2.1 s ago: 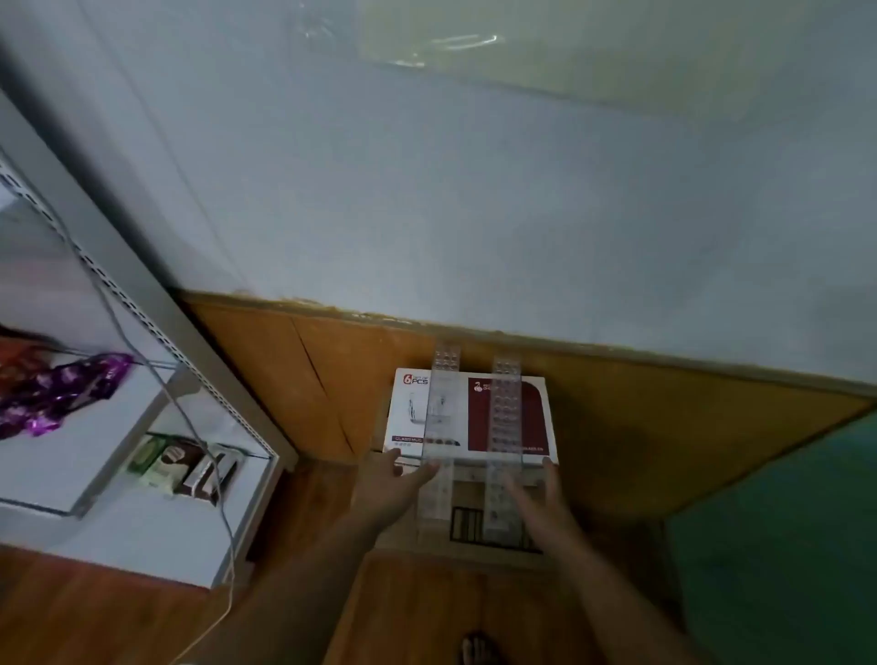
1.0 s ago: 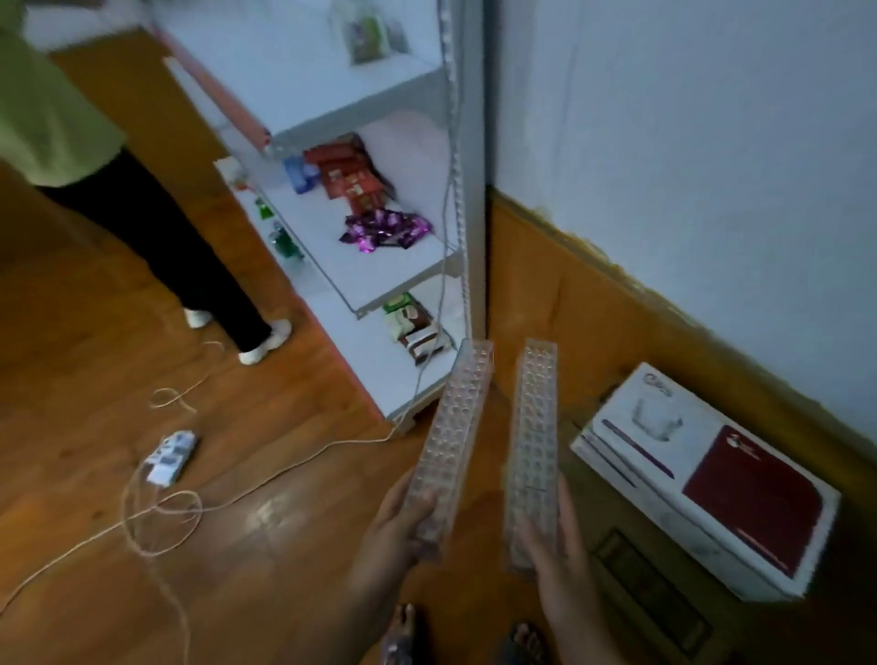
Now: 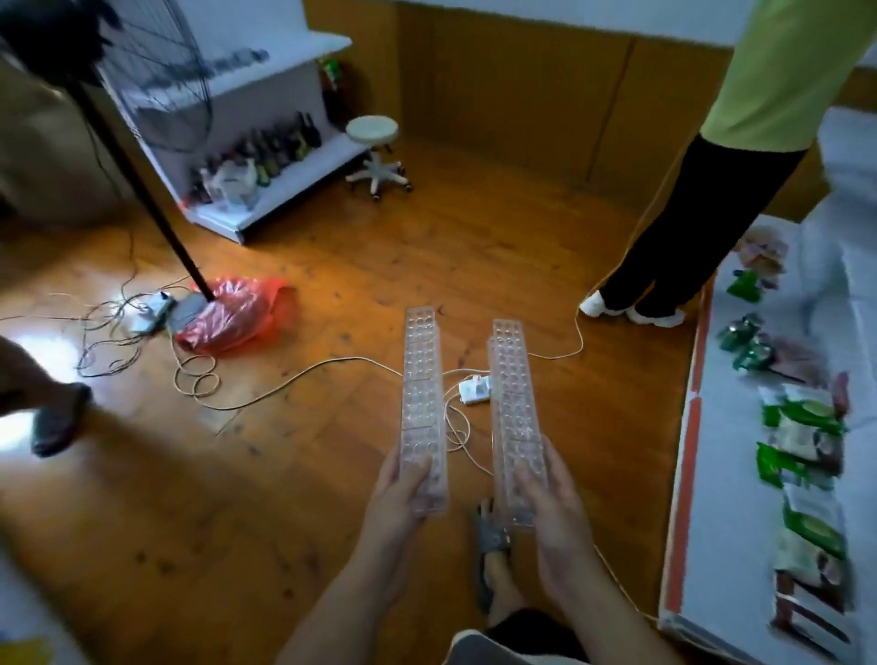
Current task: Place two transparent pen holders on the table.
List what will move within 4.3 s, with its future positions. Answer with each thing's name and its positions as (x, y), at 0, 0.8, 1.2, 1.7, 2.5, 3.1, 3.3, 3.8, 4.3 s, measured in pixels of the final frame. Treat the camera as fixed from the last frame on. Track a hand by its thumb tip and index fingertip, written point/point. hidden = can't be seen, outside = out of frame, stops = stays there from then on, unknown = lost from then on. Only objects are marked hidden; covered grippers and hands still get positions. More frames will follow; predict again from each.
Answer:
transparent pen holder: (423, 409) (338, 258) (317, 192) (310, 151) (298, 94) (290, 76) (290, 74) (297, 80) (304, 84)
transparent pen holder: (515, 420) (398, 232) (352, 165) (341, 130) (319, 75) (312, 54) (311, 56) (313, 61) (316, 63)
left hand: (432, 458)/(427, 438) (346, 203)/(337, 217) (301, 133)/(301, 137) (297, 93)/(295, 96) (283, 37)/(284, 40) (276, 22)/(277, 28) (281, 22)/(277, 26) (284, 28)/(283, 32) (286, 34)/(286, 39)
right hand: (513, 459)/(532, 427) (391, 199)/(399, 191) (334, 128)/(340, 118) (323, 93)/(330, 87) (301, 38)/(307, 36) (295, 17)/(302, 18) (298, 20)/(304, 22) (297, 25)/(303, 29) (299, 28)/(305, 32)

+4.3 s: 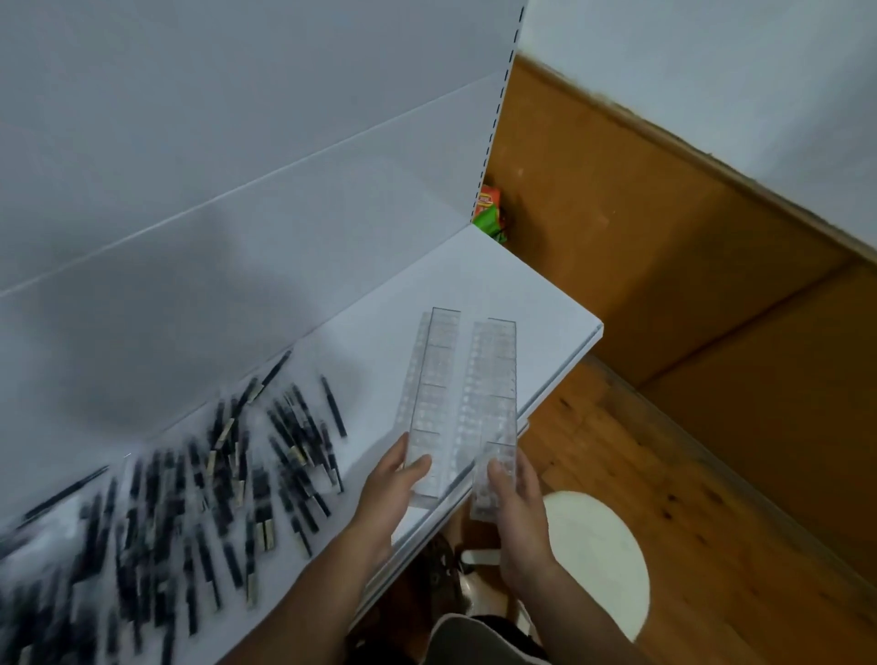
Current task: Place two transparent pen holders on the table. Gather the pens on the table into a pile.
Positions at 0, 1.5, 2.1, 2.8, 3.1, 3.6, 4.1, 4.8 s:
transparent pen holder: (429, 403) (464, 304) stops
transparent pen holder: (489, 417) (501, 349) (495, 341) stops
pile of black pens: (164, 528) (164, 528) (164, 528) (139, 551) (166, 530) (207, 505) (237, 496) (240, 498)
left hand: (430, 455)/(424, 430) (431, 318)/(430, 304) (399, 332)/(385, 323) (190, 595)/(149, 582) outside outside outside outside
right hand: (491, 460)/(505, 440) (472, 354)/(479, 377) (440, 385)/(459, 399) (272, 537)/(291, 475) (253, 546)/(275, 488) outside outside outside

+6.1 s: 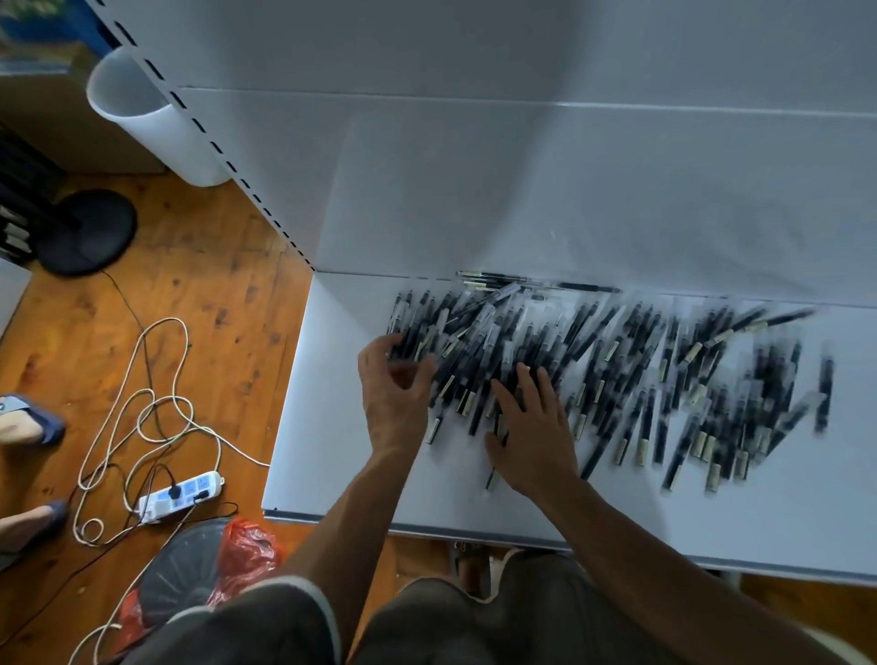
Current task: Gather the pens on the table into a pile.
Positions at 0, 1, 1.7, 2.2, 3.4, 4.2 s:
pile of black pens: (596, 377) (641, 373) (667, 383) (679, 389) (739, 377) (792, 373)
left hand: (433, 352)/(406, 334) (541, 371)/(487, 330) (601, 377)/(542, 334) (630, 383)/(569, 336) (727, 393)/(656, 341) (803, 390)/(737, 333)
right hand: (487, 426)/(497, 371) (574, 406)/(585, 363) (722, 402)/(745, 380) (755, 394)/(796, 376) (774, 391)/(782, 363) (809, 394)/(823, 367)

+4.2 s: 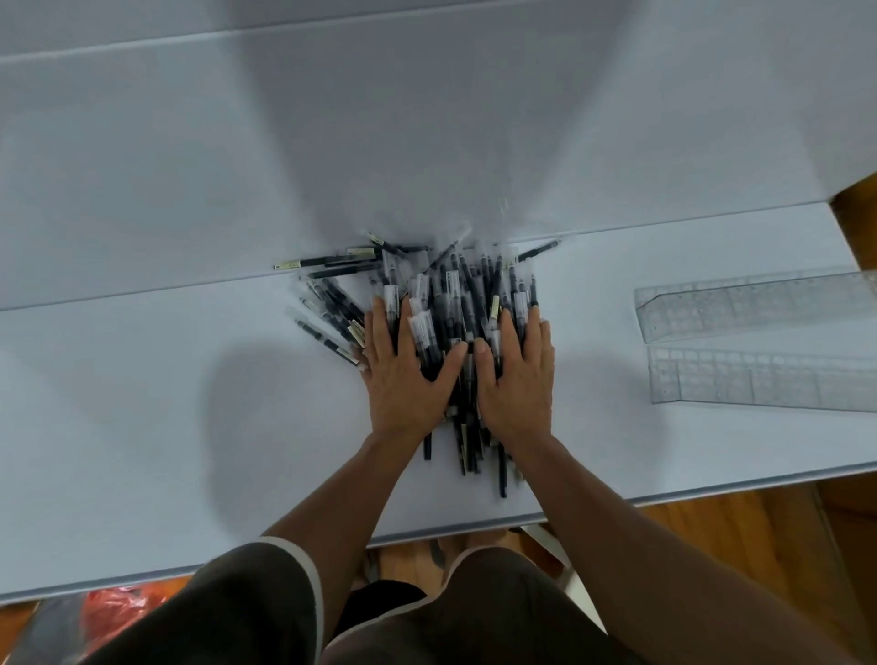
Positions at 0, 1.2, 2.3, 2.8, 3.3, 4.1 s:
pile of black pens: (441, 329) (429, 344) (426, 340) (416, 343) (439, 332) (471, 332)
left hand: (460, 343)/(402, 295) (373, 261)/(362, 221) (337, 348)/(278, 324) (356, 354)/(305, 328) (435, 357)/(384, 314) (482, 349)/(431, 300)
right hand: (484, 343)/(509, 310) (472, 342)/(502, 308) (480, 353)/(508, 320) (481, 355)/(511, 322) (484, 352)/(511, 317) (530, 354)/(555, 324)

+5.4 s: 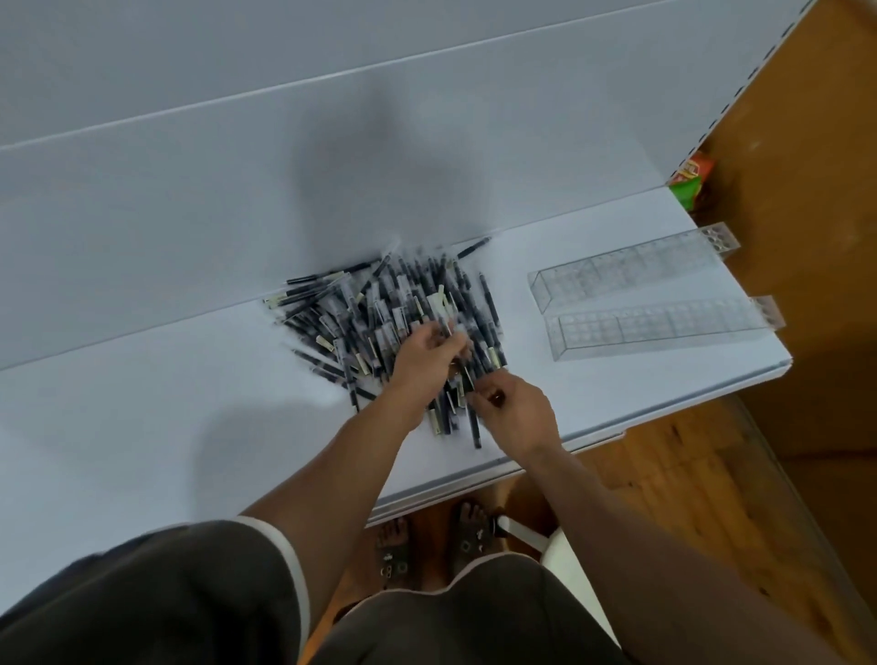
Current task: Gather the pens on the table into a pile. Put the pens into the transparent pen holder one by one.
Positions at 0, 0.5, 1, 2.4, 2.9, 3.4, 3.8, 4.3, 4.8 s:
transparent pen holder: (632, 266) (632, 266) (632, 266) (632, 266) (632, 266) (632, 266) (632, 266) (632, 266) (610, 258)
black pen with clear cap: hidden hidden (516, 355) (599, 249) (639, 227) (618, 261) (589, 263) (568, 274) (565, 260)
black pen with clear cap: hidden (413, 328) (461, 309) (498, 267) (523, 253) (545, 260) (536, 257) (536, 221) (536, 226)
black pen with clear cap: hidden hidden hidden (484, 252) (534, 263) (554, 298) (542, 291) (537, 251) (532, 260)
left hand: (460, 331)/(460, 329) (427, 340)/(434, 336) (479, 324)/(466, 325) (503, 266)/(500, 265) (548, 257)/(552, 256) (569, 293)/(568, 296) (559, 286)/(556, 286) (555, 249)/(553, 249) (549, 257)/(549, 255)
right hand: (470, 390)/(472, 389) (477, 386)/(483, 394) (508, 381)/(513, 379) (584, 277)/(591, 277) (615, 230)/(614, 227) (613, 245)/(608, 241) (580, 247)/(579, 247) (562, 269)/(559, 258) (577, 274)/(561, 238)

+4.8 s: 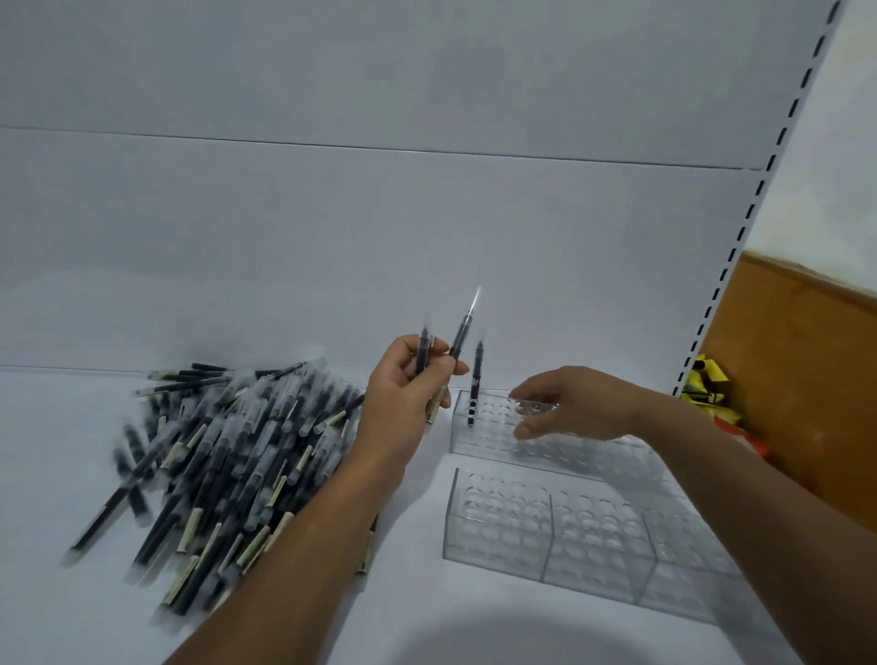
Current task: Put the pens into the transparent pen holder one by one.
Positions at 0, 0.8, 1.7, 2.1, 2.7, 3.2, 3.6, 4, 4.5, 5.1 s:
black pen with clear cap: (458, 346) (485, 340) (497, 356) (489, 378) stops
black pen with clear cap: (423, 352) (430, 368) (427, 371) (435, 375) (532, 331) (523, 340) (506, 379) stops
left hand: (448, 357)/(445, 352) (456, 367)/(456, 360) (448, 366)/(452, 363) (455, 370)/(461, 369) (483, 399)/(461, 365) (479, 396)/(463, 369) (477, 400)/(464, 375) (462, 378)/(454, 362) (345, 420)/(333, 399) (396, 479)/(359, 448)
right hand: (512, 430)/(505, 392) (497, 317)/(491, 329) (494, 331)/(511, 337) (486, 366)/(500, 373) (555, 286)/(559, 300) (528, 303)/(539, 313) (504, 354)/(515, 359) (502, 375)/(520, 384) (398, 434)/(417, 445) (386, 437)/(404, 450)

